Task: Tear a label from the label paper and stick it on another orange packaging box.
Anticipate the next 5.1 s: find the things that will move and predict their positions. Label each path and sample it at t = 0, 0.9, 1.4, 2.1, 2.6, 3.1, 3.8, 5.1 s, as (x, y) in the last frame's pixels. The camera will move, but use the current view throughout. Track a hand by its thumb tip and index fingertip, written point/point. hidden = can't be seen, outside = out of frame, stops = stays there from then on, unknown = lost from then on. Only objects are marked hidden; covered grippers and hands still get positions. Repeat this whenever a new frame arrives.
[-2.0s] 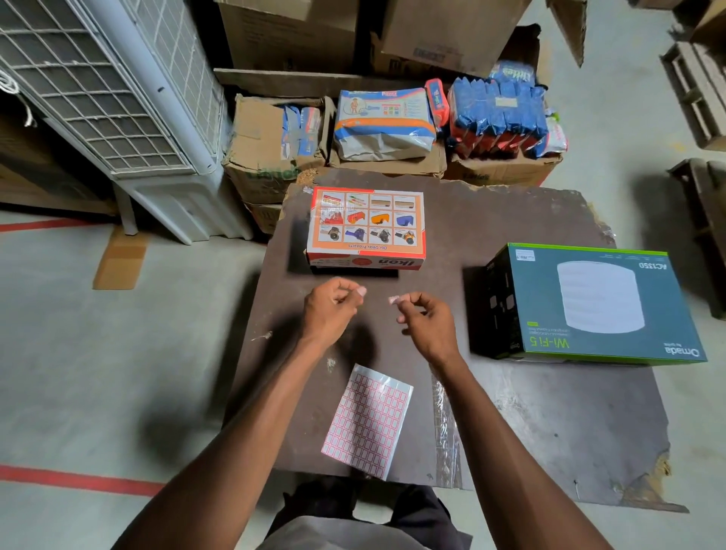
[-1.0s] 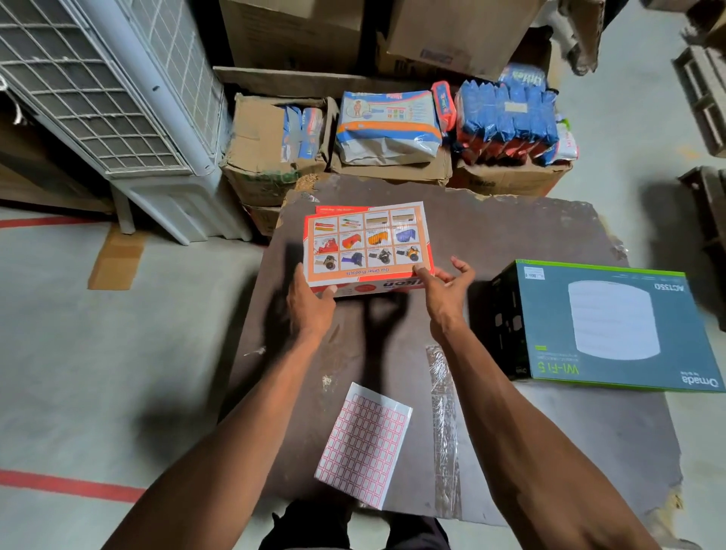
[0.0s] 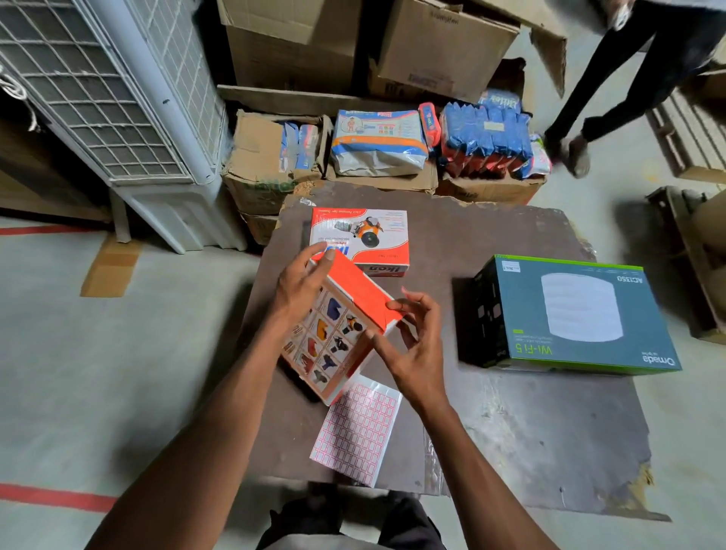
orange and white Ikon box: (338, 324) (320, 365) (323, 363) (320, 362) (319, 366) (318, 372) (354, 350) (592, 307)
left hand: (333, 254)/(327, 244) (339, 268)/(335, 262) (341, 267)/(334, 257) (336, 268)/(332, 258) (338, 273)/(333, 265) (333, 272)/(331, 268) (301, 299)/(282, 287) (540, 313)/(523, 291)
right hand: (368, 332)/(404, 298) (366, 310)/(367, 319) (368, 305)/(374, 312) (360, 311)/(369, 309) (360, 318)/(364, 318) (355, 326)/(367, 297) (413, 319)/(421, 286) (660, 301)/(653, 303)

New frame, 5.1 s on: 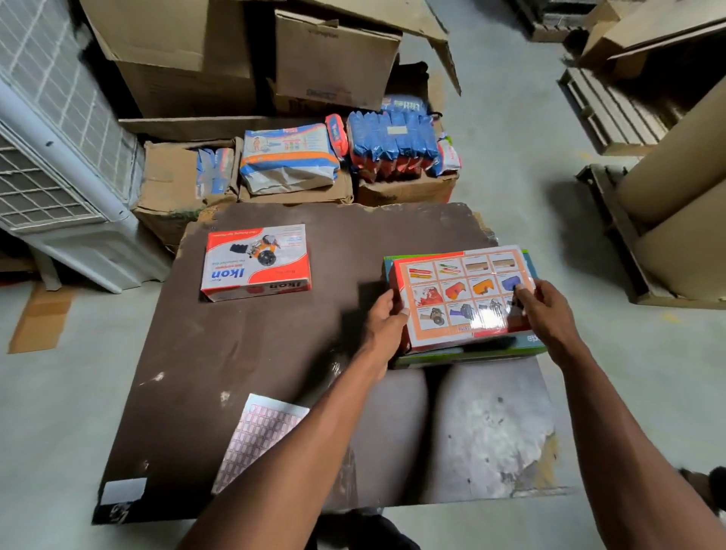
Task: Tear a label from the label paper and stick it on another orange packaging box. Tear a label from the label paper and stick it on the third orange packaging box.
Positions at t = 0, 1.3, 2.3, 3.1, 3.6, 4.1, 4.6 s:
orange and white Ikon box: (465, 297) (480, 289) (469, 292) stops
sheet of red and white labels: (256, 437) (256, 437) (247, 456) (256, 455) (261, 456) (235, 442) (224, 432)
left hand: (406, 311)/(396, 292) (393, 311)/(392, 296) (205, 420)/(215, 413) (238, 423)/(239, 407) (247, 426)/(244, 410) (230, 403)/(236, 401) (214, 380)/(224, 388)
right hand: (516, 284)/(517, 286) (500, 285)/(510, 275) (265, 412)/(260, 410) (258, 430)/(259, 415) (257, 431)/(258, 415) (240, 397)/(235, 389) (226, 387)/(225, 381)

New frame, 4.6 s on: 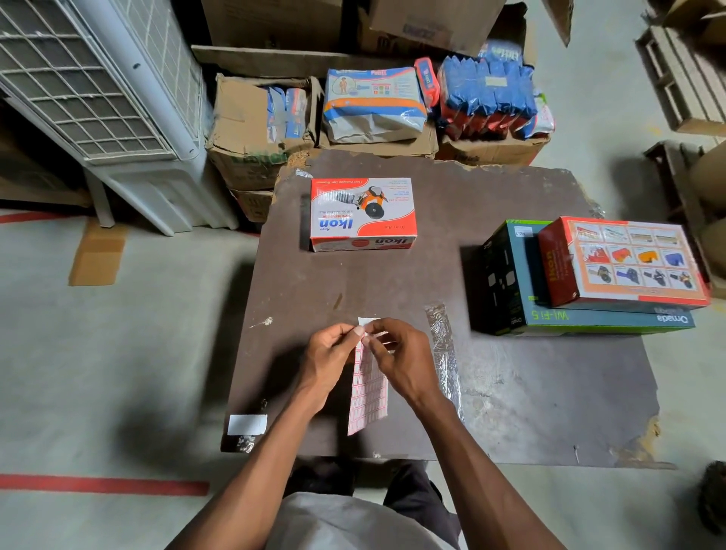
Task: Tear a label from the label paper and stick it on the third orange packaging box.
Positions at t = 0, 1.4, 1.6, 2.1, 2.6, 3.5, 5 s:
sheet of red and white labels: (368, 380) (360, 327) (359, 328) (361, 328) (373, 340) (382, 363) (382, 363)
small label sticker: hidden hidden hidden hidden hidden (376, 343) (370, 255)
left hand: (363, 330)/(367, 338) (363, 337)/(368, 335) (366, 341)/(369, 337) (365, 337)/(369, 338) (350, 339)/(356, 339) (363, 336)/(375, 360) (331, 251)/(333, 261)
right hand: (369, 337)/(367, 331) (373, 335)/(369, 339) (373, 337)/(369, 341) (379, 334)/(375, 343) (381, 334)/(375, 343) (379, 340)/(374, 344) (376, 255)/(375, 262)

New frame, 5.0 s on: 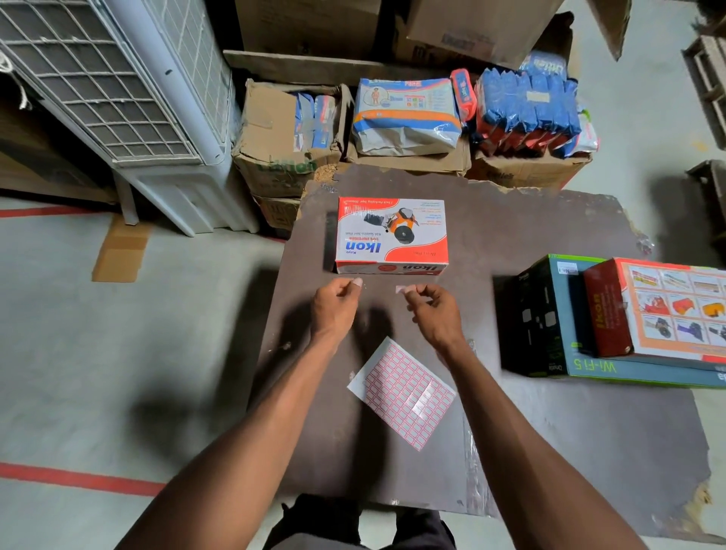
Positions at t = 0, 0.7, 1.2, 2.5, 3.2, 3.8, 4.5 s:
orange and white Ikon box: (392, 235) (393, 234) (393, 251) (411, 308) (411, 319) stops
small label sticker: (400, 289) hidden hidden (418, 312) (423, 312) (426, 317) hidden
left hand: (358, 280)/(359, 291) (358, 248)/(339, 246) (371, 259)/(350, 251) (390, 307)/(390, 295) (409, 326)/(413, 315) (416, 332)/(417, 315) (411, 328)/(420, 313)
right hand: (407, 289)/(405, 297) (405, 274)/(428, 247) (426, 298)/(439, 291) (431, 317)/(426, 316) (432, 319)/(425, 324) stops

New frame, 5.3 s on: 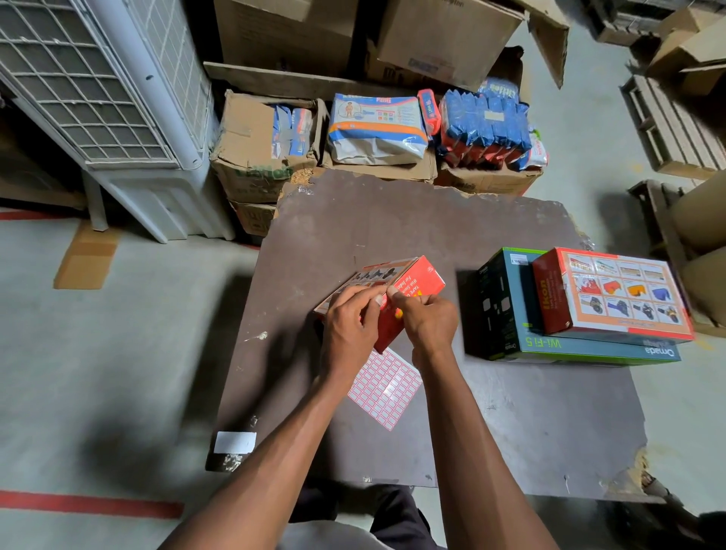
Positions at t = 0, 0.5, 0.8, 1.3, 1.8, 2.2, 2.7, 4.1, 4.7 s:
orange and white Ikon box: (383, 296) (384, 292) (383, 289) (377, 288) (365, 283) (377, 316) (389, 284) (379, 277) (379, 277)
sheet of red and white labels: (382, 386) (382, 386) (382, 386) (382, 386) (382, 386) (382, 386) (382, 386) (374, 372) (375, 365)
left hand: (374, 296)/(381, 286) (370, 290)/(373, 280) (390, 314)/(375, 278) (381, 317)/(364, 264) (357, 306)/(338, 257) (345, 341)/(361, 292) (317, 312)/(307, 291) (350, 388)/(337, 366) (338, 388)/(327, 358)
right hand: (394, 286)/(403, 301) (388, 277)/(394, 298) (393, 282)/(397, 293) (407, 280)/(405, 286) (426, 286)/(422, 300) (461, 279)/(407, 310) (408, 294)/(401, 303) (377, 342)/(380, 347) (363, 392)/(367, 366)

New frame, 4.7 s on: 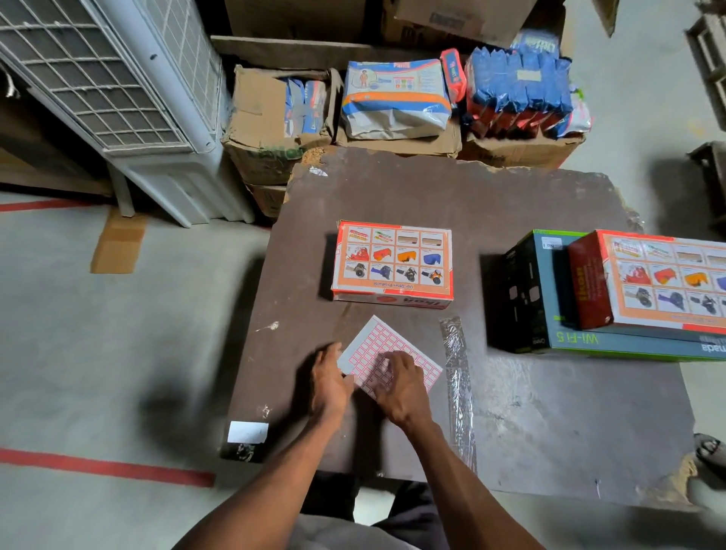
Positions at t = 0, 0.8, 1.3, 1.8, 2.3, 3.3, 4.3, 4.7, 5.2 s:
sheet of red and white labels: (386, 361) (386, 353) (366, 350) (362, 361) (368, 361) (381, 367) (378, 377) (384, 389) (384, 389)
left hand: (351, 381)/(339, 349) (362, 365)/(366, 355) (366, 354)/(370, 344) (366, 356)/(370, 350) (374, 358)/(376, 351) (360, 356)/(368, 356) (347, 376)/(344, 368) (369, 350)/(380, 370) (386, 355)/(390, 364)
right hand: (375, 386)/(381, 359) (383, 368)/(380, 358) (379, 356)/(376, 356) (373, 356)/(372, 362) (386, 355)/(380, 365) (387, 356)/(381, 364) (401, 359)/(394, 366) (394, 356)/(388, 362) (402, 356)/(395, 359)

